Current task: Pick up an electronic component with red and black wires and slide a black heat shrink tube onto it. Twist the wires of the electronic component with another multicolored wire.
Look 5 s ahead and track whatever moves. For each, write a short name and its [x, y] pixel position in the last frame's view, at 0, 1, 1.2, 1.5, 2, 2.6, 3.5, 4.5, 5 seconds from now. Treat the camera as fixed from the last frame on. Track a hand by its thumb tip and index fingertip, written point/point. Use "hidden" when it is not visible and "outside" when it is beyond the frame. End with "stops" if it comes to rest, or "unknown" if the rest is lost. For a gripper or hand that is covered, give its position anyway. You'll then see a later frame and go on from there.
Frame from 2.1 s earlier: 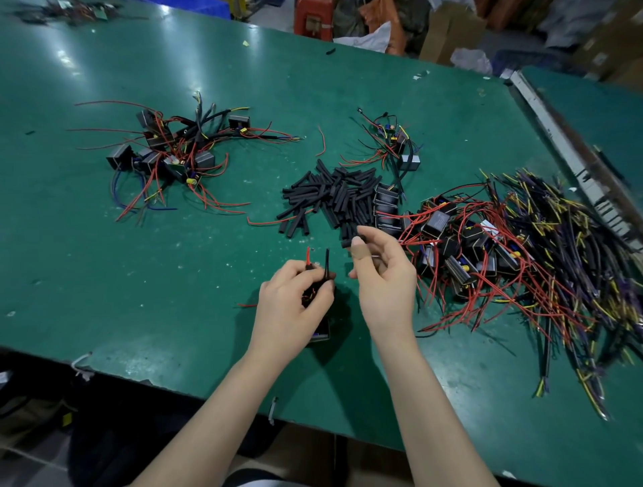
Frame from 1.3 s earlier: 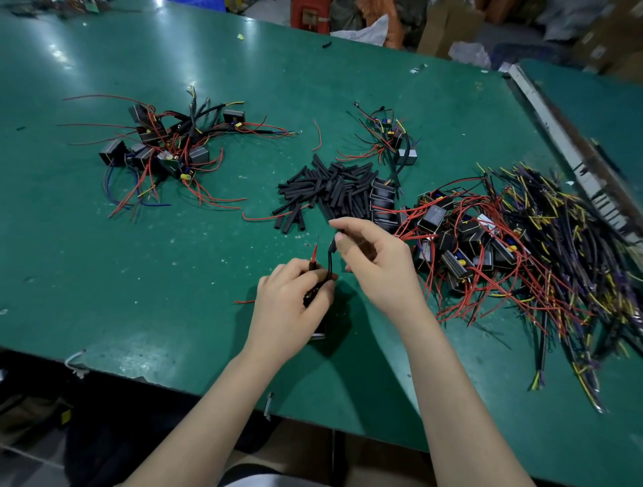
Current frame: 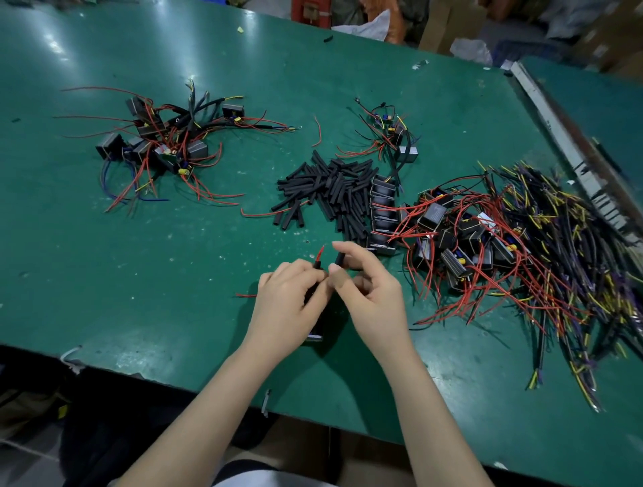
black electronic component with red and black wires: [314, 321] [313, 329] [315, 333] [320, 339] [405, 351] [419, 365] [407, 364] [437, 359] [427, 361]
black heat shrink tube: [340, 260] [338, 276] [346, 287] [351, 299] [436, 306] [454, 318] hidden [471, 330] [461, 327]
left hand: [329, 279]/[325, 291] [336, 277]/[335, 283] [343, 286]/[342, 293] [354, 293]/[349, 299] [431, 311]/[424, 307] [452, 325]/[449, 281] [449, 335]/[454, 323] [465, 319]/[479, 315] [455, 317]/[465, 320]
right hand: [331, 267]/[331, 245] [344, 263]/[341, 258] [357, 255]/[354, 256] [355, 274]/[353, 271] [449, 283]/[447, 288] [463, 299]/[465, 300] [454, 309]/[449, 303] [622, 298]/[632, 289] [601, 294]/[601, 292]

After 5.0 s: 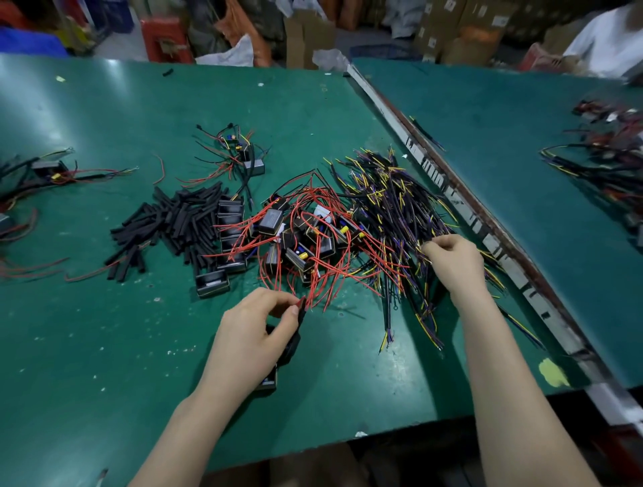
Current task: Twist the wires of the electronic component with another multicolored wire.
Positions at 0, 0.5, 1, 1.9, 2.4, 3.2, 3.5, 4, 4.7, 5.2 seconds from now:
black electronic component with red and black wires: [275, 362] [278, 361] [278, 363] [273, 366] [265, 371] [261, 372] [260, 378] [258, 382] stops
black heat shrink tube: [300, 316] hidden hidden [296, 318] [285, 322] [283, 320] [285, 328] [283, 328] hidden hidden
black-sleeved yellow and purple wire: [499, 309] [499, 309] [501, 311] [406, 285] [377, 289] [378, 287] [357, 290] [347, 290] [338, 316] [360, 308]
left hand: [295, 309]/[301, 309] [296, 307]/[299, 312] [295, 307]/[297, 311] [291, 309]/[294, 313] [279, 312]/[280, 316] [277, 314]/[281, 310] [280, 311]/[280, 317] [272, 318]/[291, 313] [279, 312]/[286, 311] [282, 304]/[290, 305]
right hand: [425, 243]/[428, 241] [450, 232]/[448, 226] [474, 303]/[498, 319] [393, 282]/[395, 283] [381, 277]/[407, 257] [380, 273]/[364, 280] [363, 273]/[347, 280] [345, 274]/[346, 275] [298, 299]/[304, 294] [327, 288]/[331, 288]

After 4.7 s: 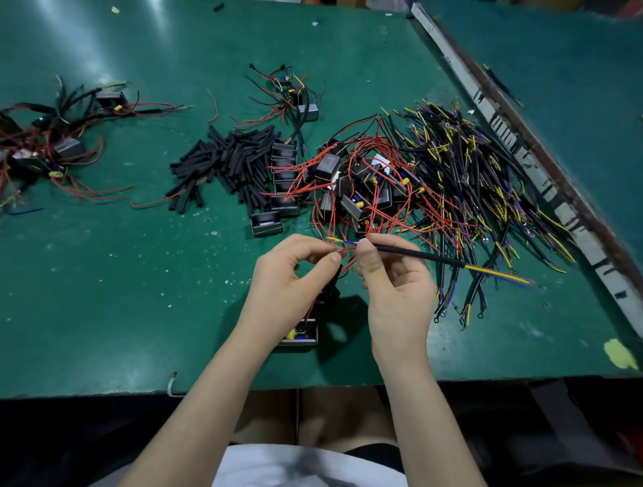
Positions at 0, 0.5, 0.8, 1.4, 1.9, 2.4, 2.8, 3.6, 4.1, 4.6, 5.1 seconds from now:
black electronic component with red and black wires: [308, 317] [310, 316] [316, 316] [307, 317] [311, 320] [314, 319] [315, 321] [314, 324] [308, 315] [307, 311] [322, 302]
black heat shrink tube: hidden hidden hidden [347, 285] [347, 286] [349, 288] [349, 289] [347, 288] [338, 286] [329, 284] [341, 259]
black-sleeved yellow and purple wire: [420, 255] [444, 248] [441, 256] [453, 264] [439, 256] [435, 255] [427, 261] [432, 270] [432, 242] [398, 232] [422, 237]
left hand: [336, 255]/[346, 254] [342, 247]/[351, 248] [346, 256]/[354, 258] [323, 264]/[312, 248] [352, 262]/[360, 252] [359, 262]/[355, 242] [358, 255]/[366, 254] [351, 249]/[357, 255] [357, 256]/[356, 267] [357, 251]/[358, 255] [339, 222]/[346, 228]
right hand: [362, 243]/[367, 239] [391, 235]/[396, 235] [378, 243]/[387, 242] [392, 242]/[417, 240] [377, 244]/[406, 233] [371, 251]/[405, 237] [372, 255]/[401, 243] [362, 256]/[398, 240] [363, 249]/[390, 202] [360, 239]/[364, 215] [353, 229]/[398, 205]

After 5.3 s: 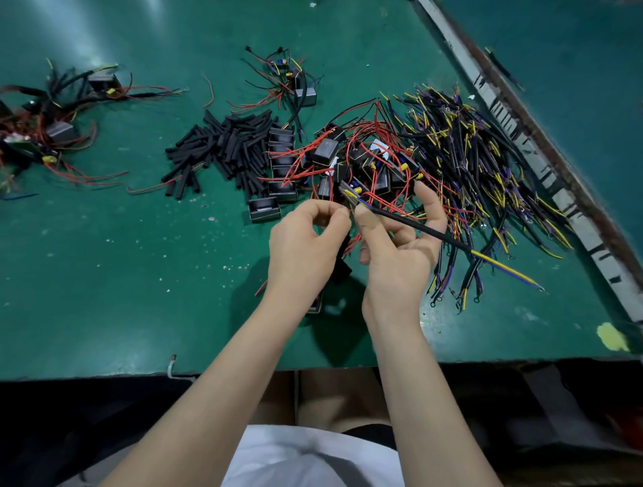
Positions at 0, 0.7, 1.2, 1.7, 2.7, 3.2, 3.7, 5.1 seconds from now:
black electronic component with red and black wires: [323, 286] [313, 276] [326, 269] [341, 266] [301, 269] [315, 257] [336, 268] [295, 262]
black heat shrink tube: [338, 244] [335, 244] [336, 241] [336, 234] [305, 236] [316, 239] [327, 241] [301, 229]
black-sleeved yellow and purple wire: [424, 229] [402, 181] [414, 182] [428, 200] [374, 107] [400, 151] [390, 188] hidden
left hand: [343, 207]/[348, 217] [349, 214]/[357, 222] [357, 211]/[364, 219] [342, 188]/[347, 203] [341, 209]/[337, 215] [331, 199]/[335, 217] [360, 210]/[356, 219] [336, 200]/[325, 208]
right hand: [360, 209]/[412, 185] [363, 190]/[377, 166] [357, 189]/[380, 146] [354, 187]/[419, 150] [331, 186]/[323, 113] [346, 188]/[373, 153] [387, 195]/[381, 204] [345, 192]/[343, 192]

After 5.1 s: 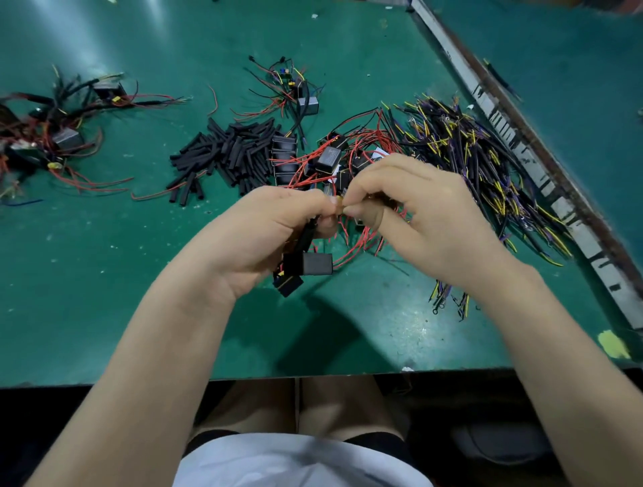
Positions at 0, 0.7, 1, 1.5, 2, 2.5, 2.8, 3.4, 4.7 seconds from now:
black electronic component with red and black wires: [301, 268] [307, 273] [311, 268] [309, 272] [307, 273] [306, 271] [306, 270] [305, 268] [291, 277]
black heat shrink tube: [306, 235] [318, 248] [314, 240] [313, 242] [314, 244] hidden hidden hidden [296, 249]
black-sleeved yellow and purple wire: hidden [362, 289] [358, 274] [359, 280] [360, 284] [352, 306] [380, 317] [368, 289] [329, 225]
left hand: [342, 207]/[331, 215] [352, 225]/[352, 237] [347, 211]/[351, 211] [346, 219]/[348, 220] [348, 220]/[349, 227] [350, 220]/[343, 230] [350, 249]/[330, 253] [334, 232]/[339, 234] [326, 226]/[326, 234]
right hand: [350, 199]/[349, 199] [349, 213]/[351, 223] [373, 214]/[368, 207] [360, 216]/[357, 205] [359, 216]/[354, 211] [354, 238]/[350, 240] [345, 256]/[342, 261] [337, 220]/[339, 233] [356, 204]/[346, 207]

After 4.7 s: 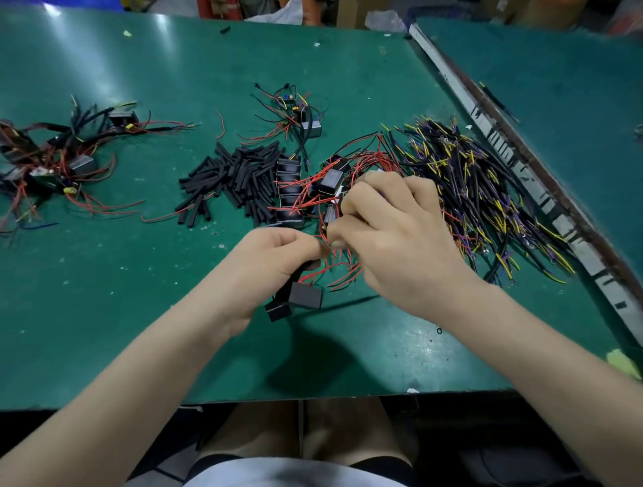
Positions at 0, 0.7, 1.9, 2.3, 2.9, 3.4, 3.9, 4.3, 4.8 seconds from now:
black electronic component with red and black wires: [294, 298] [282, 315] [276, 298] [273, 285] [278, 289] [272, 282] [276, 290] [280, 290] [277, 278]
black heat shrink tube: [298, 271] hidden [285, 270] [283, 271] [279, 274] hidden hidden hidden [294, 268]
black-sleeved yellow and purple wire: [331, 247] [320, 260] hidden [348, 283] [348, 282] [339, 295] [360, 294] [361, 293] [375, 297]
left hand: [328, 249]/[328, 256] [315, 268]/[316, 275] [297, 247]/[301, 265] [296, 243]/[302, 244] [301, 241]/[307, 248] [295, 237]/[298, 242] [298, 250]/[299, 259] [305, 253]/[306, 261] [306, 278]/[310, 264]
right hand: [357, 226]/[347, 230] [335, 267]/[338, 265] [316, 236]/[319, 243] [317, 234]/[313, 234] [314, 240]/[312, 237] [330, 231]/[314, 231] [323, 248]/[315, 252] [334, 241]/[329, 242] [347, 239]/[340, 239]

